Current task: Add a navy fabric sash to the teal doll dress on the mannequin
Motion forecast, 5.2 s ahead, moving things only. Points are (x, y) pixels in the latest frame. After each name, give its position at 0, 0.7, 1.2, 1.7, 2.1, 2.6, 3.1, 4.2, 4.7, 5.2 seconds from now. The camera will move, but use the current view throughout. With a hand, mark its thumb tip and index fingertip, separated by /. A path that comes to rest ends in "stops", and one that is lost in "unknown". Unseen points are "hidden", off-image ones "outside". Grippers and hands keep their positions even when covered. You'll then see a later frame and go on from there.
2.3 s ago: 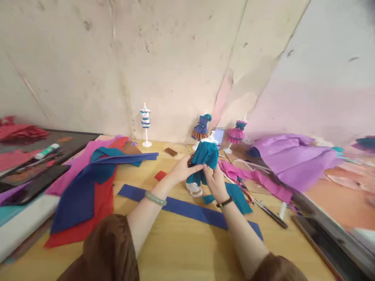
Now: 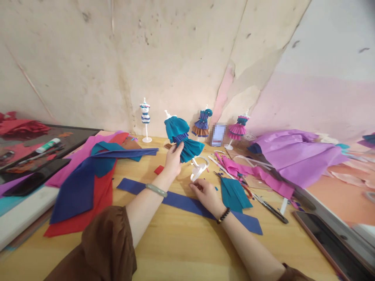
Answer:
mannequin with teal dress: (182, 140) (169, 139) (153, 131) (150, 128) (159, 129) (190, 150) stops
small red fabric strip: (159, 169) (159, 169) (159, 169) (159, 169) (159, 169) (159, 169) (159, 169) (160, 177) (154, 164) (149, 163)
white tape roll with loose end: (199, 165) (202, 165) (198, 167) (196, 164) (199, 154) (208, 160) stops
bright pink fabric strip: (256, 173) (256, 173) (256, 173) (256, 173) (240, 166) (233, 163) stops
left hand: (185, 142)/(184, 142) (170, 139)/(171, 138) (154, 131)/(157, 131) (152, 128)/(154, 128) (163, 132)/(163, 133) (188, 156)/(187, 154) (190, 161)/(189, 153) (160, 172)/(161, 170) (150, 157)/(145, 158) unknown
right hand: (191, 184)/(191, 188) (192, 187)/(191, 193) (207, 181)/(201, 179) (203, 168)/(203, 171) (208, 160)/(206, 157) (216, 188)/(215, 169) (194, 201)/(188, 194) (191, 197)/(184, 196) (191, 198)/(184, 195) (189, 202)/(183, 197)

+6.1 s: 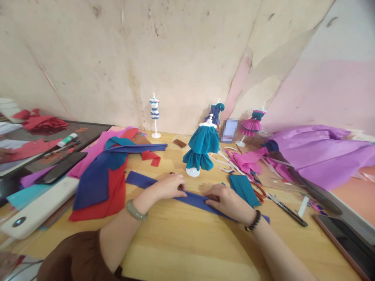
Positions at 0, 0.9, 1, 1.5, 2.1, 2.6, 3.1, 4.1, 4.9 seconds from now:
long navy fabric strip: (193, 200) (194, 198) (194, 197) (189, 186) (190, 185) (191, 181) (193, 181) (192, 185) (189, 183)
left hand: (186, 197)/(183, 193) (190, 197)/(193, 189) (188, 195)/(192, 190) (183, 181)/(184, 180) (186, 196)/(188, 169) (187, 192)/(188, 171) (187, 187)/(180, 185) (183, 195)/(182, 189) (174, 191)/(171, 188)
right hand: (207, 200)/(207, 201) (209, 194)/(205, 194) (211, 192)/(207, 192) (226, 195)/(218, 175) (232, 179)/(227, 176) (240, 175)/(238, 173) (246, 172)/(249, 172) (242, 173)/(241, 166) (239, 180)/(236, 176)

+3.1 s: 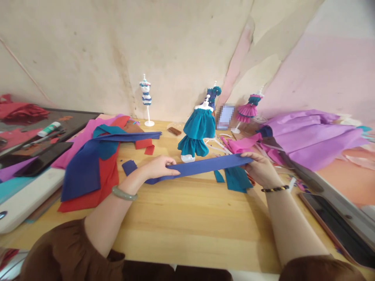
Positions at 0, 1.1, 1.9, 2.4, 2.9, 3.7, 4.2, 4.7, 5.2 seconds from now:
long navy fabric strip: (187, 168) (185, 171) (183, 170) (187, 166) (186, 162) (174, 163) (174, 169) (177, 164) (169, 159)
left hand: (181, 174)/(174, 173) (178, 182)/(176, 176) (169, 178)/(165, 176) (159, 173)/(155, 171) (145, 154)/(139, 157) (169, 162)/(174, 157) (171, 167)/(174, 168) (175, 156)/(175, 154) (189, 173)/(195, 176)
right hand: (240, 157)/(243, 157) (236, 158)/(236, 152) (233, 165)/(230, 162) (244, 158)/(244, 156) (236, 167)/(232, 165) (209, 186)/(205, 186) (205, 186)/(202, 187) (206, 181)/(207, 185) (204, 184)/(202, 186)

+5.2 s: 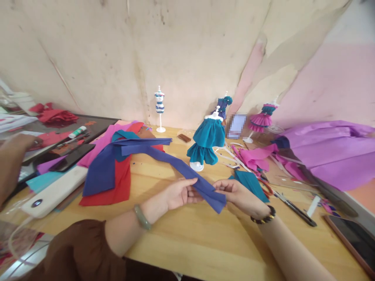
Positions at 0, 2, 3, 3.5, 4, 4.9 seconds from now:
long navy fabric strip: (179, 165) (169, 162) (188, 174) (202, 193) (189, 183) (166, 152)
black thread snips: (297, 212) hidden (267, 210) hidden hidden (194, 170)
left hand: (197, 180)/(203, 184) (193, 178)/(191, 166) (181, 168)/(184, 170) (171, 160)/(169, 159) (160, 139)/(157, 140) (179, 165)/(186, 174)

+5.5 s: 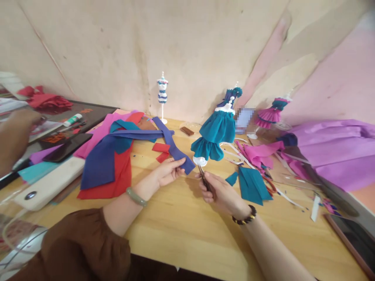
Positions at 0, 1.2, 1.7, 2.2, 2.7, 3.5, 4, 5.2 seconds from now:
long navy fabric strip: (172, 144) (175, 148) stops
black thread snips: (206, 180) (210, 189) (212, 189) (212, 188) (210, 186) (210, 187) (210, 187) (214, 188)
left hand: (187, 161)/(185, 161) (186, 162)/(186, 162) (188, 163)/(187, 164) (190, 166)/(189, 164) (192, 169)/(192, 164) (192, 170)/(193, 163) (194, 171)/(195, 165) (192, 169)/(193, 157)
right hand: (204, 174)/(197, 179) (206, 177)/(197, 185) (207, 176)/(198, 184) (206, 176)/(201, 186) (205, 176)/(203, 187) stops

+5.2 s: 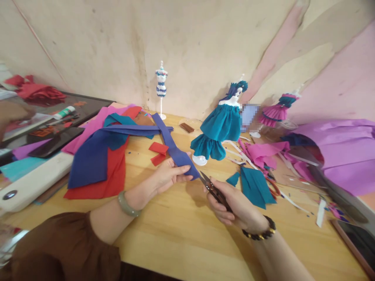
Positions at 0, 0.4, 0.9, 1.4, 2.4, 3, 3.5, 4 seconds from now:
black thread snips: (214, 190) (213, 177) (210, 179) (210, 179) (210, 178) (206, 177) stops
left hand: (190, 168)/(191, 155) (187, 165)/(188, 156) (184, 162)/(185, 152) (184, 162)/(185, 151) (190, 168)/(191, 155) (195, 172)/(195, 163) (195, 172)/(195, 164) (197, 174)/(198, 164)
right hand: (208, 177)/(202, 191) (209, 180)/(204, 169) (208, 183)/(206, 171) (210, 184)/(207, 171) (208, 182)/(206, 170) (206, 183)/(202, 167) (208, 185)/(202, 166) (210, 185)/(203, 167)

